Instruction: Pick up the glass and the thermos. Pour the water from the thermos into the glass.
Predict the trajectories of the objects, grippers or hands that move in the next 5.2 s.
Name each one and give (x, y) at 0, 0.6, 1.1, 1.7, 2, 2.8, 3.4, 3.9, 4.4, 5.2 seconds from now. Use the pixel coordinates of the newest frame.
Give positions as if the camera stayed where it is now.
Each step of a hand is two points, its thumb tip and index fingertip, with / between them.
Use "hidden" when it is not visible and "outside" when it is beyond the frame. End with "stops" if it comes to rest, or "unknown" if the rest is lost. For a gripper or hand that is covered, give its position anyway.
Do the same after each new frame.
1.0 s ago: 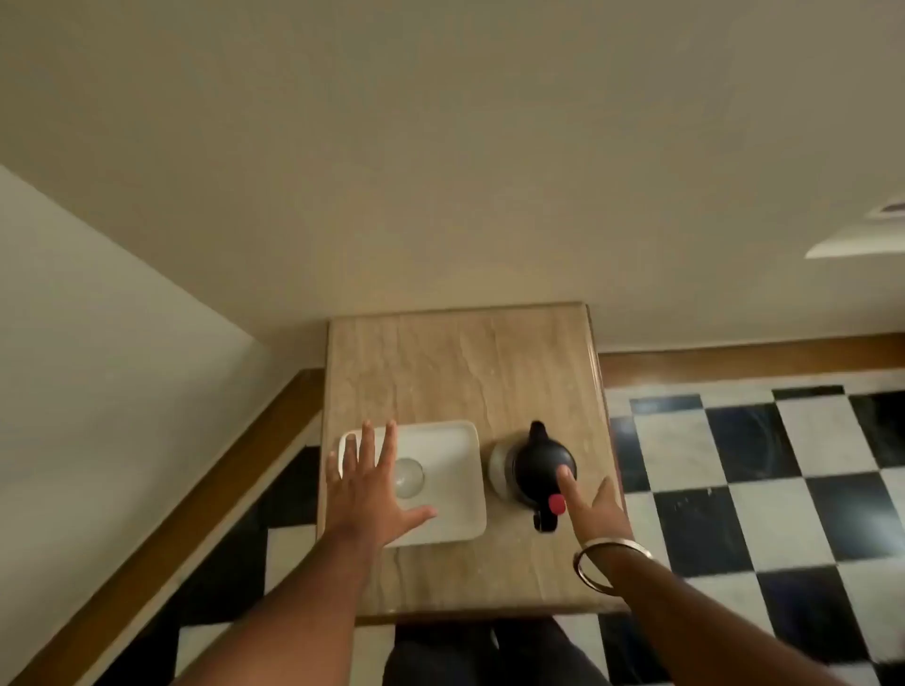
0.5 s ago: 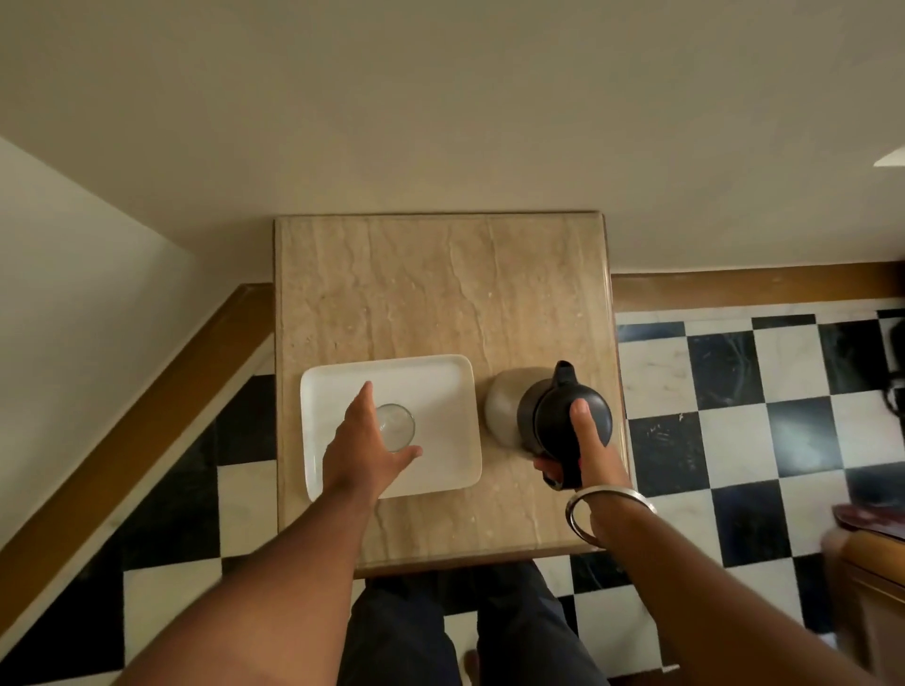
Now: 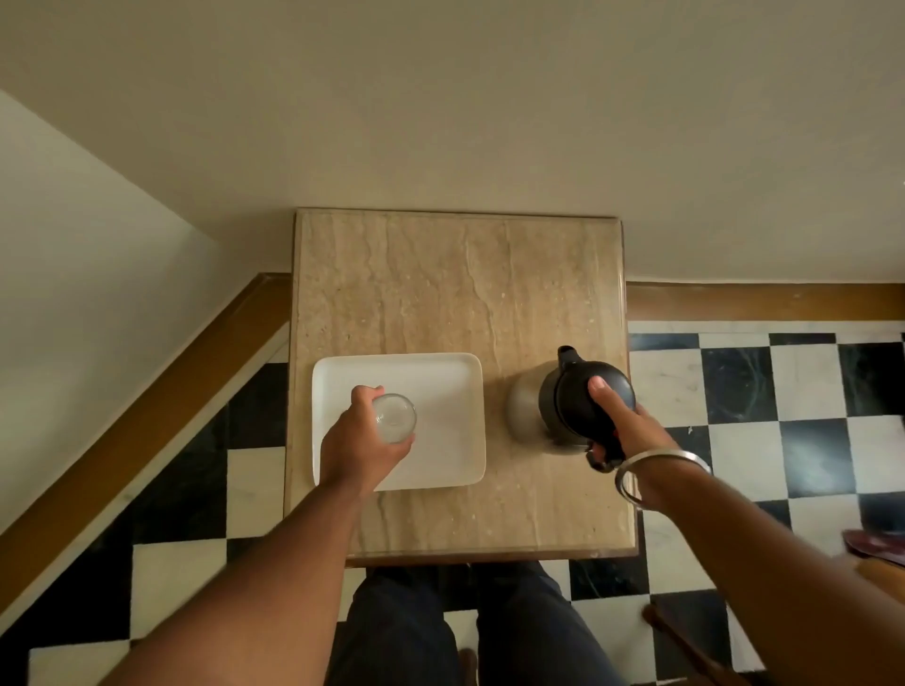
clear drinking glass: (393, 419) (433, 423) (554, 166) hidden hidden hidden hidden hidden hidden hidden
steel thermos with black lid: (566, 405) (612, 447) hidden hidden hidden hidden hidden hidden hidden hidden
left hand: (419, 439)/(380, 392) (468, 448)/(423, 392) (671, 309)/(563, 5) unknown
right hand: (587, 381)/(591, 401) (608, 410)/(613, 397) unknown

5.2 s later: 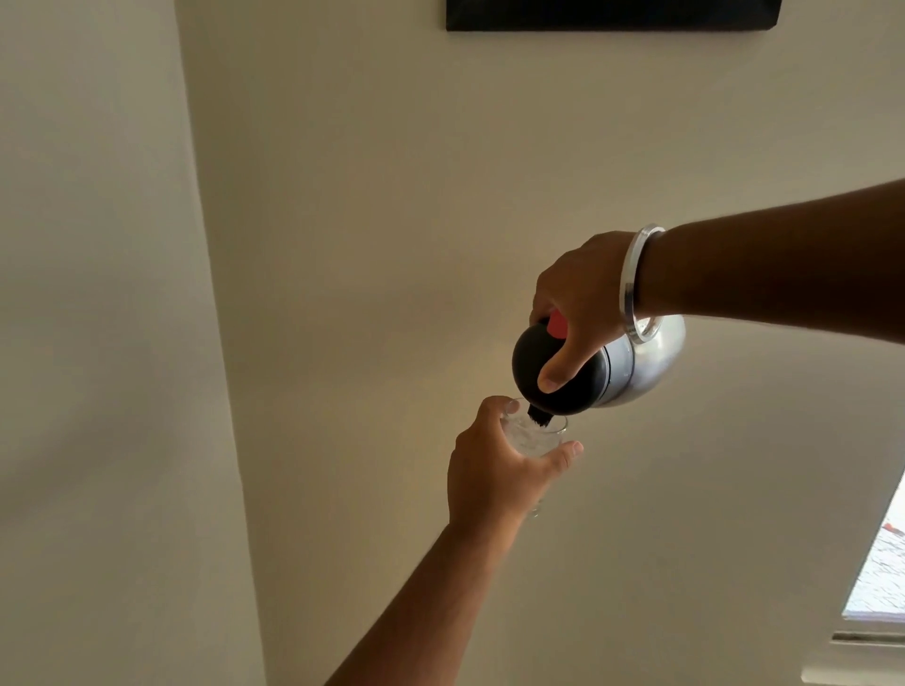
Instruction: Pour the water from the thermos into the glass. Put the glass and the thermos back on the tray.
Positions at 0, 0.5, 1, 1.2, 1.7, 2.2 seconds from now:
clear drinking glass: (534, 436) (534, 455) (544, 480) (531, 503) (449, 679) outside
steel thermos with black lid: (600, 362) (610, 391) (620, 407) (624, 459) outside outside
left hand: (585, 442)/(520, 404) (584, 456)/(518, 419) (595, 489)/(526, 454) (579, 510)/(516, 479) outside/(439, 638) outside
right hand: (532, 384)/(548, 336) (542, 400)/(549, 361) (545, 392)/(583, 376) (550, 407)/(602, 406) (560, 655)/outside outside

